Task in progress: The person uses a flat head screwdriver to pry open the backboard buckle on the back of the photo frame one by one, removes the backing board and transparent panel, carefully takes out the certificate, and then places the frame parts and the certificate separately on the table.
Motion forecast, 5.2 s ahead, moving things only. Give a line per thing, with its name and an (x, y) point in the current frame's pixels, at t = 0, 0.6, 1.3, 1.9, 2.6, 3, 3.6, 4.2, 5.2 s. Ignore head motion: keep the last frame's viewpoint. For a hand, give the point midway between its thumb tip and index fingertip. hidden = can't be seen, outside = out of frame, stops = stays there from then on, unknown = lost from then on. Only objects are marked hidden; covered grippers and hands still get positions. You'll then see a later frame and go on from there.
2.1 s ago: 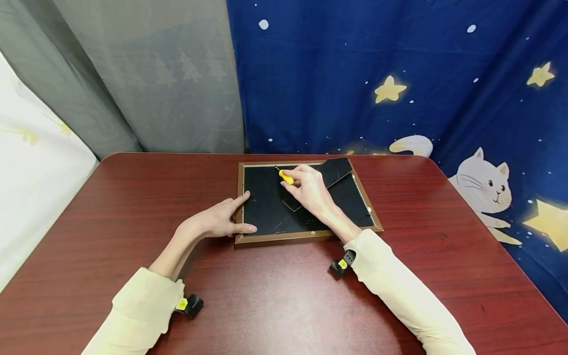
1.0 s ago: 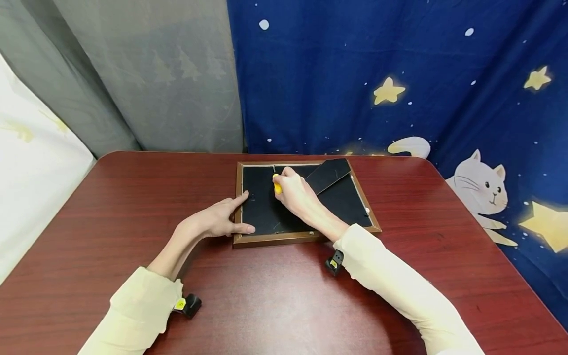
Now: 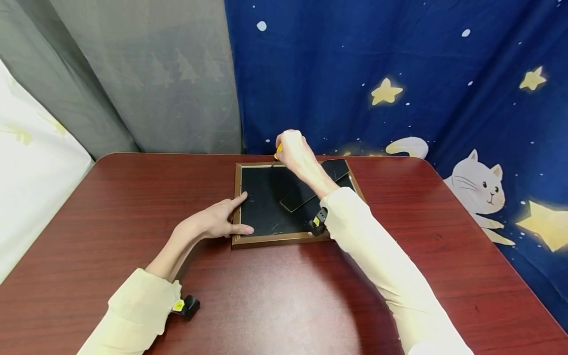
yellow-handled flat head screwdriver: (278, 155) (282, 162) (282, 166) (279, 159) (276, 146) (276, 145) (275, 145) (285, 149) (339, 176)
left hand: (244, 211) (245, 211) (244, 212) (244, 211) (244, 211) (243, 212) (244, 211) (244, 211) (234, 203)
right hand: (273, 151) (276, 162) (276, 167) (271, 159) (268, 143) (269, 138) (268, 139) (282, 142) (340, 170)

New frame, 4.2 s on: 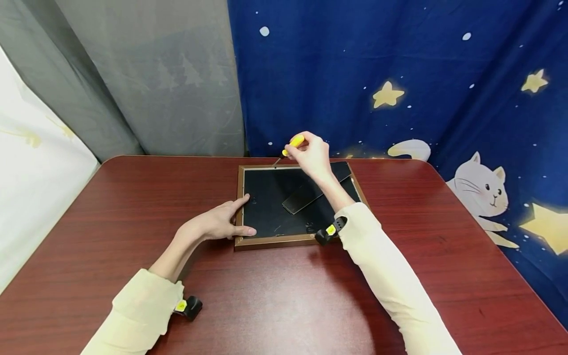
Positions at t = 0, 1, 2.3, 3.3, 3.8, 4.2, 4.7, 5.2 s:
wooden photo frame with black backing: (305, 203) (305, 203) (302, 209) (302, 212) (298, 214) (297, 215) (299, 216) (303, 214)
yellow-handled flat head screwdriver: (288, 151) (341, 178) (365, 211) (358, 219) (352, 194) (364, 187) (350, 216) (343, 193)
left hand: (246, 213) (237, 204) (240, 216) (230, 189) (225, 219) (232, 217) (240, 212) (246, 238)
right hand: (284, 144) (342, 172) (367, 206) (361, 213) (355, 189) (367, 186) (353, 209) (346, 188)

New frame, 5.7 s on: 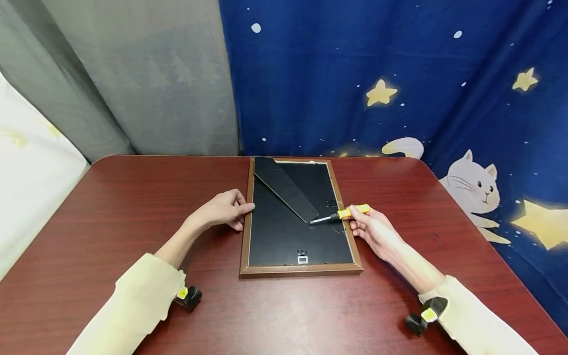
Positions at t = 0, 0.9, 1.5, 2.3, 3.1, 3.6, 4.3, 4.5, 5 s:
yellow-handled flat head screwdriver: (342, 215) (343, 228) (345, 208) (356, 227) (352, 214) (343, 226) (344, 196) stops
left hand: (243, 208) (243, 211) (240, 223) (241, 215) (218, 199) (214, 202) (220, 237) (220, 237) (221, 214)
right hand: (344, 208) (346, 221) (348, 202) (359, 218) (356, 206) (346, 216) (347, 188) stops

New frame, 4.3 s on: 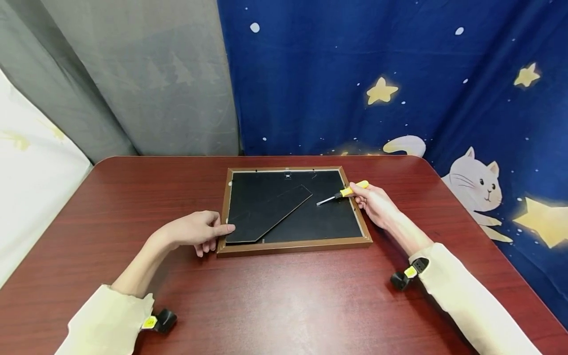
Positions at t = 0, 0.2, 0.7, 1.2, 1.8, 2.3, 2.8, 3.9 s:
yellow-handled flat head screwdriver: (343, 193) (344, 192) (343, 192) (327, 187) (290, 203) (279, 209) stops
left hand: (220, 233) (220, 232) (222, 210) stops
right hand: (346, 186) (346, 185) (345, 184) (327, 177) (285, 191) (273, 197) (276, 197) (271, 199)

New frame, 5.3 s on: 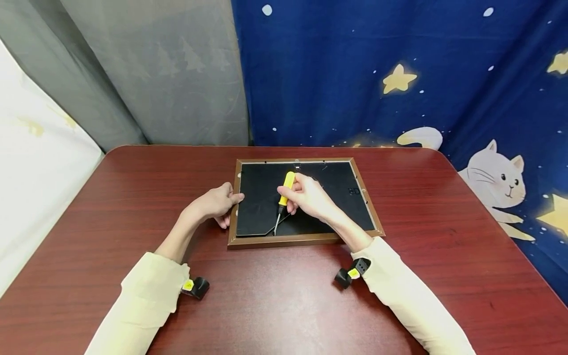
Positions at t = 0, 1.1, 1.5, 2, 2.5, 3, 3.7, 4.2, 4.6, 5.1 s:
yellow-handled flat head screwdriver: (284, 201) (272, 210) (280, 204) (305, 177) (284, 178) (265, 185) (260, 188) (264, 190) stops
right hand: (276, 191) (262, 215) (271, 202) (300, 167) (283, 166) (263, 172) (257, 177) (263, 180) stops

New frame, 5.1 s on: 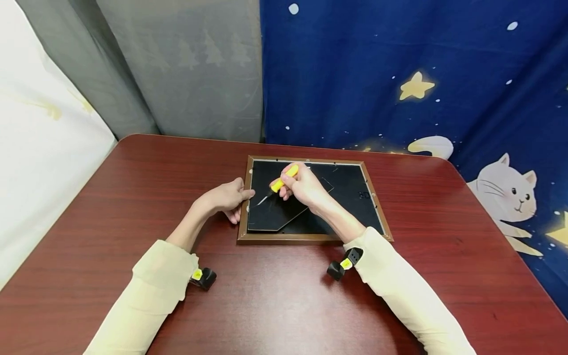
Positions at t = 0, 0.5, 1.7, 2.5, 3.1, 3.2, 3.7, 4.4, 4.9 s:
yellow-handled flat head screwdriver: (278, 185) (277, 187) (270, 185) (275, 188) (275, 187) (276, 188) (265, 188) (245, 186) (274, 172)
right hand: (277, 175) (277, 178) (267, 173) (273, 179) (271, 178) (272, 180) (258, 183) (233, 185) (268, 161)

